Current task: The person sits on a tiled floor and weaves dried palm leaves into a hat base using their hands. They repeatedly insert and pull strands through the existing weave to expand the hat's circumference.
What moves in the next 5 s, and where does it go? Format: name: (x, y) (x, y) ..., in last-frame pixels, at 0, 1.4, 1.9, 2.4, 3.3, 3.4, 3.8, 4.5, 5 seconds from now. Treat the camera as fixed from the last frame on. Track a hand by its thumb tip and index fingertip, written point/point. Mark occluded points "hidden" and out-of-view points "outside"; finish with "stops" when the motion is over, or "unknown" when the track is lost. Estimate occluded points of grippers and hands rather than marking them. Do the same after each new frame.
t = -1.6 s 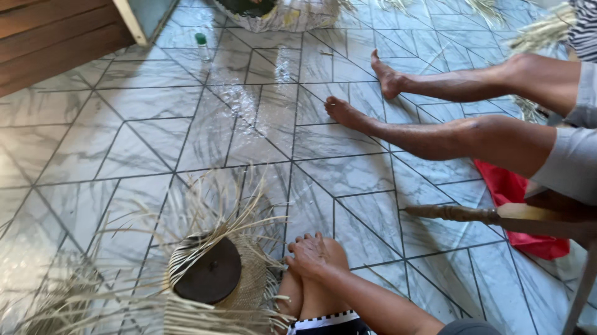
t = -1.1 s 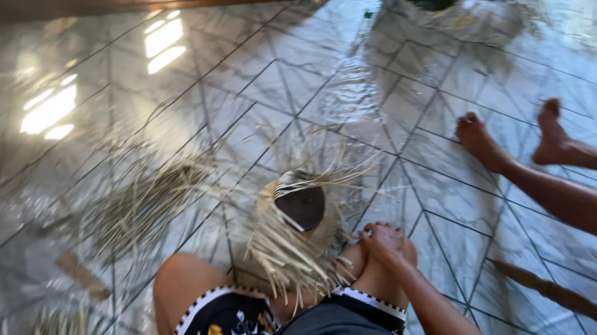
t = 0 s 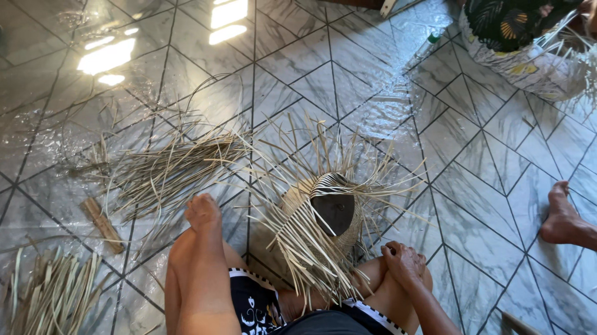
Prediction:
single dried palm leaf strip: hidden (189, 218) (490, 252) (467, 223) (393, 228) (393, 228) (395, 225) (454, 224) (437, 229)
left hand: (206, 203)/(211, 202) (197, 218)/(198, 217) unknown
right hand: (384, 247)/(384, 248) (367, 280)/(359, 275) (528, 262)/(523, 257) (496, 245)/(491, 246) (404, 263)/(396, 256) (409, 257)/(398, 256) (408, 262)/(399, 257) (440, 234)/(419, 208) (435, 227)/(425, 221)

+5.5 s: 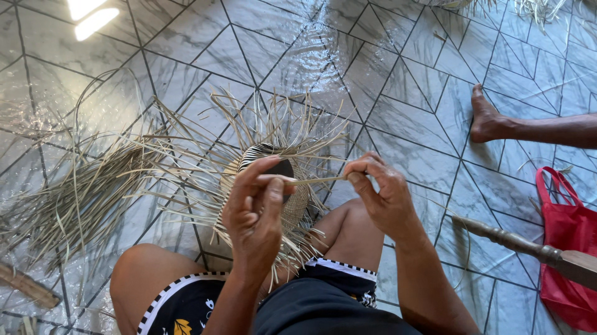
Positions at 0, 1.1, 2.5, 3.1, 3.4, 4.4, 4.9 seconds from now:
partly woven palm hat on a dark mold: (272, 177) (272, 177) (230, 189) (218, 204) (230, 197) (236, 194) (241, 191)
single dried palm leaf strip: (322, 180) (238, 228) (184, 296) (221, 220) (215, 225) (216, 215) (216, 212)
left hand: (277, 182)/(274, 157) (48, 305)/(50, 314) (235, 235)/(237, 235) (221, 229)/(225, 225) (198, 224)/(210, 225) (210, 239)/(215, 236) (208, 223)/(214, 224)
right hand: (349, 172)/(343, 175) (350, 167)/(349, 171) (234, 219)/(223, 208) (224, 210)/(224, 209) (224, 199)/(227, 198) (226, 190)/(225, 191) (223, 198)/(224, 198)

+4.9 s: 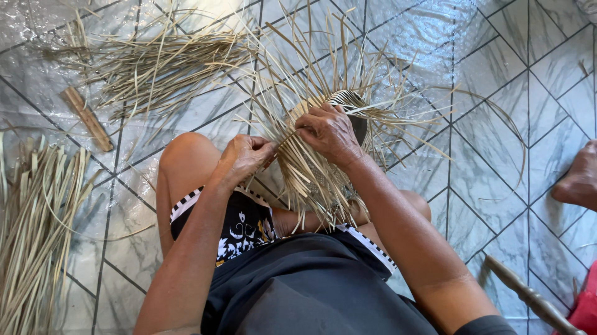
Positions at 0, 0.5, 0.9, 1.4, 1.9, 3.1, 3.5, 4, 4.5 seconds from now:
partly woven palm hat on a dark mold: (328, 130) (329, 130) (328, 130) (330, 132) (334, 131) (347, 137) stops
single dried palm leaf strip: (285, 140) (284, 141) (283, 142) (282, 142) (282, 142) (291, 139) (332, 151) (355, 160) (351, 153)
left hand: (273, 147)/(276, 150) (275, 154)/(277, 151) (275, 153)/(277, 152) (267, 151)/(277, 149) (274, 144)/(278, 144) (265, 149)/(265, 141) (310, 153)/(310, 153) (338, 165)/(340, 158) (347, 157)/(343, 151)
right hand: (298, 130)/(298, 130) (296, 131)/(297, 130) (294, 132)/(296, 132) (291, 134)/(294, 135) (292, 135)/(294, 134) (300, 136)/(299, 136) (352, 149)/(345, 140) (362, 156)/(356, 156) (355, 152)/(351, 153)

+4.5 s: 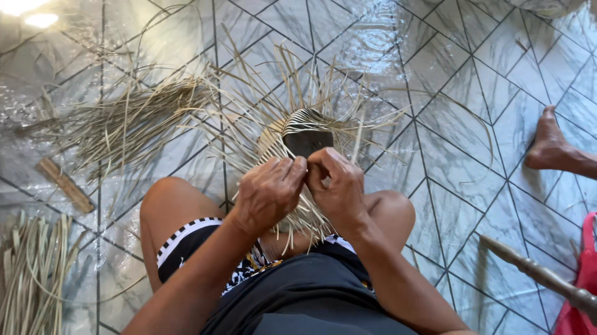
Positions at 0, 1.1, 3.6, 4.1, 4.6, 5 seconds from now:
single dried palm leaf strip: (309, 166) (322, 161) (388, 231) (379, 202) (359, 136) (306, 160)
left hand: (305, 170)/(301, 165) (316, 169)/(312, 172) (277, 186)/(266, 212) unknown

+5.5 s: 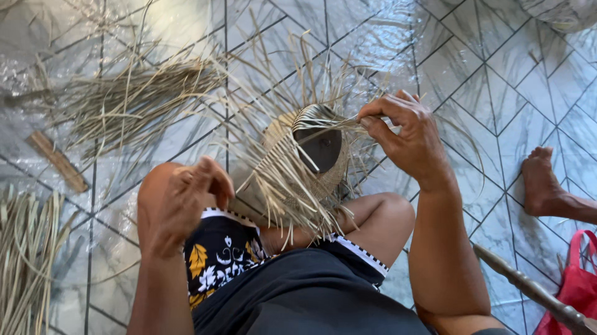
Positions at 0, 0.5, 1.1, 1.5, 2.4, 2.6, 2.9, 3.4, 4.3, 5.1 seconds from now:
single dried palm leaf strip: (338, 124) (267, 155) (264, 158) (261, 160) (259, 160) (259, 159) (261, 159) hidden hidden hidden
left hand: (215, 155)/(235, 195) (252, 166)/(255, 171) (257, 171)/(255, 170) (254, 171)/(255, 168) (250, 169)/(251, 164) (254, 164)/(257, 164) (255, 166)/(253, 160) (251, 172)/(234, 156) (255, 169)/(253, 165) (253, 172)/(254, 168)
right hand: (355, 124)/(352, 123) (282, 142)/(284, 144) (275, 150)/(276, 147) (270, 153)/(274, 151) (270, 152)/(274, 152) (270, 153)/(275, 151) (271, 153)/(275, 152) (314, 135)/(314, 118) (251, 172)/(257, 165) (248, 166)/(256, 165)

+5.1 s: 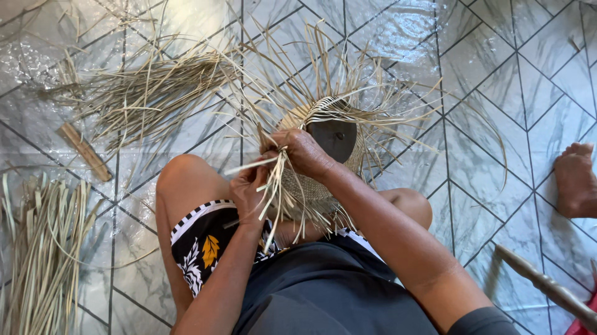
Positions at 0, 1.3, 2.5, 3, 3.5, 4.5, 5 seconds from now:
left hand: (265, 163)/(266, 160) (268, 158)/(270, 154) (265, 156)/(269, 158) (267, 156)/(269, 160) (270, 167)/(267, 159) (275, 164)/(273, 163) (278, 154)/(274, 155)
right hand: (260, 157)/(268, 157) (268, 165)/(275, 162) (282, 164)/(276, 160) (285, 169)/(279, 167) (265, 144)/(264, 141) (270, 147)/(271, 145) (280, 158)/(275, 152)

